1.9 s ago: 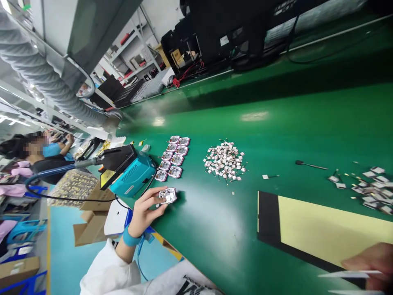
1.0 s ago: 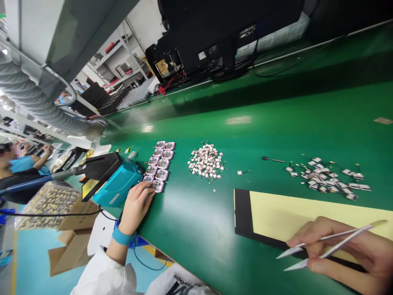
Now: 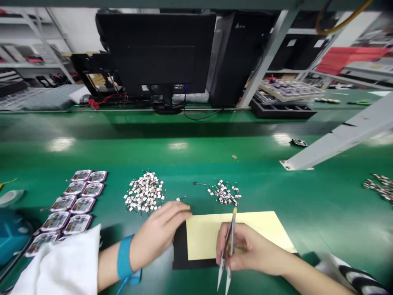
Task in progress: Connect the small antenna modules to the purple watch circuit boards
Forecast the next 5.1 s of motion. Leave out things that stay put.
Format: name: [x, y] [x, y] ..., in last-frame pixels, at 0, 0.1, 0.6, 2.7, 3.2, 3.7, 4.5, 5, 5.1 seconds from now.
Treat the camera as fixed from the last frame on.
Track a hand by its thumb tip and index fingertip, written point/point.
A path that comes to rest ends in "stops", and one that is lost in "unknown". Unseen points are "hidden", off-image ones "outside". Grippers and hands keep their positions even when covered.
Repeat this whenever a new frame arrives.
metal tweezers with yellow end: [229, 248] [229, 248] [205, 228] [185, 224] [216, 202] [206, 223] stops
small silver antenna module: [178, 199] [179, 204] [184, 226] hidden [187, 212] [187, 223] stops
left hand: [182, 221]/[194, 217] [174, 205]/[185, 201] [183, 227]/[190, 230] unknown
right hand: [230, 272]/[224, 252] [231, 253]/[225, 246] [212, 232]/[213, 234] [190, 227]/[190, 215] [195, 213]/[198, 217] [188, 225]/[193, 230] stops

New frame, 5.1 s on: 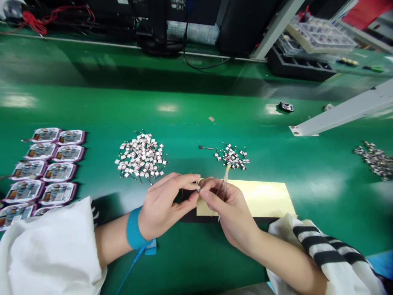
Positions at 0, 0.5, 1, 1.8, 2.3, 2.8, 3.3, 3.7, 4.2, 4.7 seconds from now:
metal tweezers with yellow end: [223, 190] [232, 186] [259, 164] [197, 192] [199, 186] [223, 173] [221, 178] [217, 180] [221, 178] [252, 166]
yellow backing sheet with black foam pads: [238, 200] [238, 200] [238, 200] [238, 200] [243, 195] [252, 193] stops
small silver antenna module: hidden hidden hidden [187, 162] [187, 173] [194, 181] [196, 186] [197, 188] [199, 189] hidden
left hand: [197, 190]/[200, 180] [194, 197]/[194, 177] [181, 167]/[184, 160] [186, 168]/[188, 164] [192, 178]/[189, 170] [193, 183]/[192, 181] [193, 189]/[198, 176] [195, 191]/[200, 179] [197, 197]/[204, 184] [165, 144]/[159, 141]
right hand: [201, 189]/[203, 195] [205, 190]/[211, 194] [235, 171]/[239, 171] [205, 190]/[195, 175] [195, 190]/[196, 183] [204, 182]/[205, 188] [200, 188]/[202, 193] [199, 192]/[201, 196] [199, 194]/[203, 192] [238, 164]/[235, 164]

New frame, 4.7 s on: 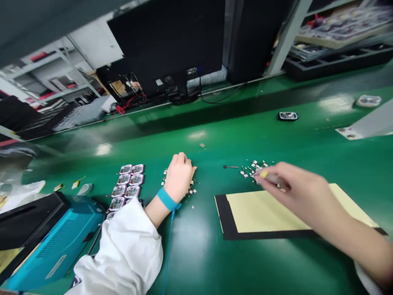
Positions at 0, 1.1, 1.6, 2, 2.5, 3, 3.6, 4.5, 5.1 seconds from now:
metal tweezers with yellow end: [274, 179] [225, 209] [225, 205] [226, 205] [239, 188] [239, 189] [238, 184] [228, 208] [227, 211]
small silver antenna module: hidden [212, 189] [211, 185] [212, 187] [216, 194] [220, 195] [218, 194] hidden hidden
left hand: [194, 167]/[190, 165] [210, 191]/[215, 189] [211, 186]/[214, 183] [210, 189]/[213, 186] [215, 197]/[218, 191] [217, 200]/[222, 192] [218, 201]/[219, 191] [208, 191]/[209, 188] [213, 188]/[211, 185]
right hand: [259, 178]/[258, 179] [230, 202]/[224, 194] [225, 200]/[225, 197] [228, 206]/[226, 200] [219, 198]/[224, 203] [220, 196]/[223, 202] [219, 198]/[223, 196] [234, 209]/[227, 201] [238, 209]/[229, 203]

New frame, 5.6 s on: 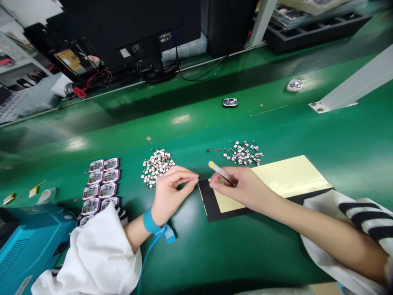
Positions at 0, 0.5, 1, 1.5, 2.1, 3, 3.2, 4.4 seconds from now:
metal tweezers with yellow end: [223, 174] [220, 178] [220, 175] [220, 173] [218, 185] [217, 184] [227, 169] [222, 171]
small silver antenna module: [198, 178] [202, 189] [203, 189] [204, 191] hidden hidden hidden hidden
small silver antenna module: hidden hidden hidden hidden hidden [195, 178] [199, 178] [203, 181]
left hand: [198, 182]/[199, 179] [202, 192]/[203, 188] [203, 192]/[203, 190] [204, 195]/[205, 193] [176, 172]/[176, 171] [198, 182]/[201, 178] [199, 182]/[201, 177] [202, 184]/[203, 180]
right hand: [211, 183]/[213, 187] [205, 188]/[208, 192] [203, 192]/[209, 194] [203, 195]/[208, 188] [216, 192]/[209, 181] [214, 190]/[217, 191] [209, 183]/[213, 185] [206, 184]/[210, 187]

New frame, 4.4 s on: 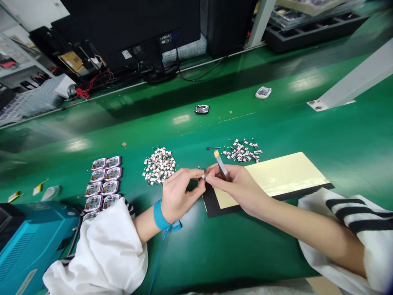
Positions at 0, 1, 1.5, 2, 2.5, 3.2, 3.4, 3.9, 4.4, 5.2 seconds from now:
metal tweezers with yellow end: [222, 166] [223, 168] [218, 182] [210, 197] [213, 188] [224, 177] [225, 172] [226, 173] [227, 175] [236, 159]
small silver antenna module: hidden hidden hidden [194, 176] [196, 173] [200, 178] [203, 181] [207, 184] [209, 188] hidden
left hand: [202, 179]/[203, 175] [205, 185]/[206, 174] [175, 179]/[176, 179] [196, 177]/[195, 174] [197, 174]/[197, 171] [201, 181]/[203, 176] [204, 184]/[206, 176] [206, 188]/[210, 183] [208, 192]/[211, 187] [194, 179]/[194, 170]
right hand: [206, 178]/[210, 182] [210, 183]/[217, 179] [217, 190]/[216, 184] [221, 193]/[210, 187] [214, 191]/[215, 188] [222, 187]/[228, 191] [213, 185]/[215, 189] [209, 185]/[212, 190] [208, 193]/[215, 194] [234, 169]/[235, 168]

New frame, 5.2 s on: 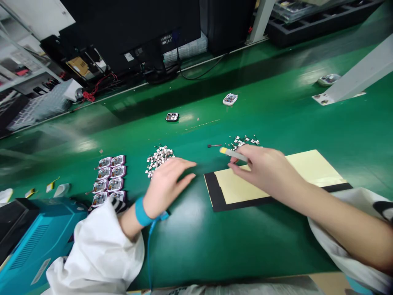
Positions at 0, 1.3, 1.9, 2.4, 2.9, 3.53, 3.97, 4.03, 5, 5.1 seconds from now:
metal tweezers with yellow end: [236, 156] [222, 186] [234, 167] [233, 167] [233, 169] [224, 176] [227, 172] [228, 170] [331, 139] [361, 142]
small silver antenna module: hidden [190, 169] [203, 176] [211, 186] [211, 187] [207, 185] [208, 188] [207, 188] hidden hidden
black watch case with circuit board: [172, 117] [172, 117] [172, 117] [172, 117] [172, 117] [172, 117] [172, 117] [172, 117] [149, 123] [150, 122]
left hand: [194, 175]/[194, 167] [191, 171]/[187, 169] [202, 177]/[202, 175] [211, 190]/[214, 183] [211, 191]/[212, 179] [207, 187]/[209, 178] [208, 193]/[209, 187] [207, 193]/[207, 186] [145, 130]/[149, 117] [152, 129]/[154, 118]
right hand: [234, 165]/[235, 164] [224, 190]/[228, 193] [216, 180]/[220, 184] [215, 181]/[222, 182] [214, 181]/[220, 181] [210, 186]/[211, 190] [209, 191]/[219, 194] [210, 189]/[222, 191] [298, 145]/[297, 162] [319, 141]/[319, 175]

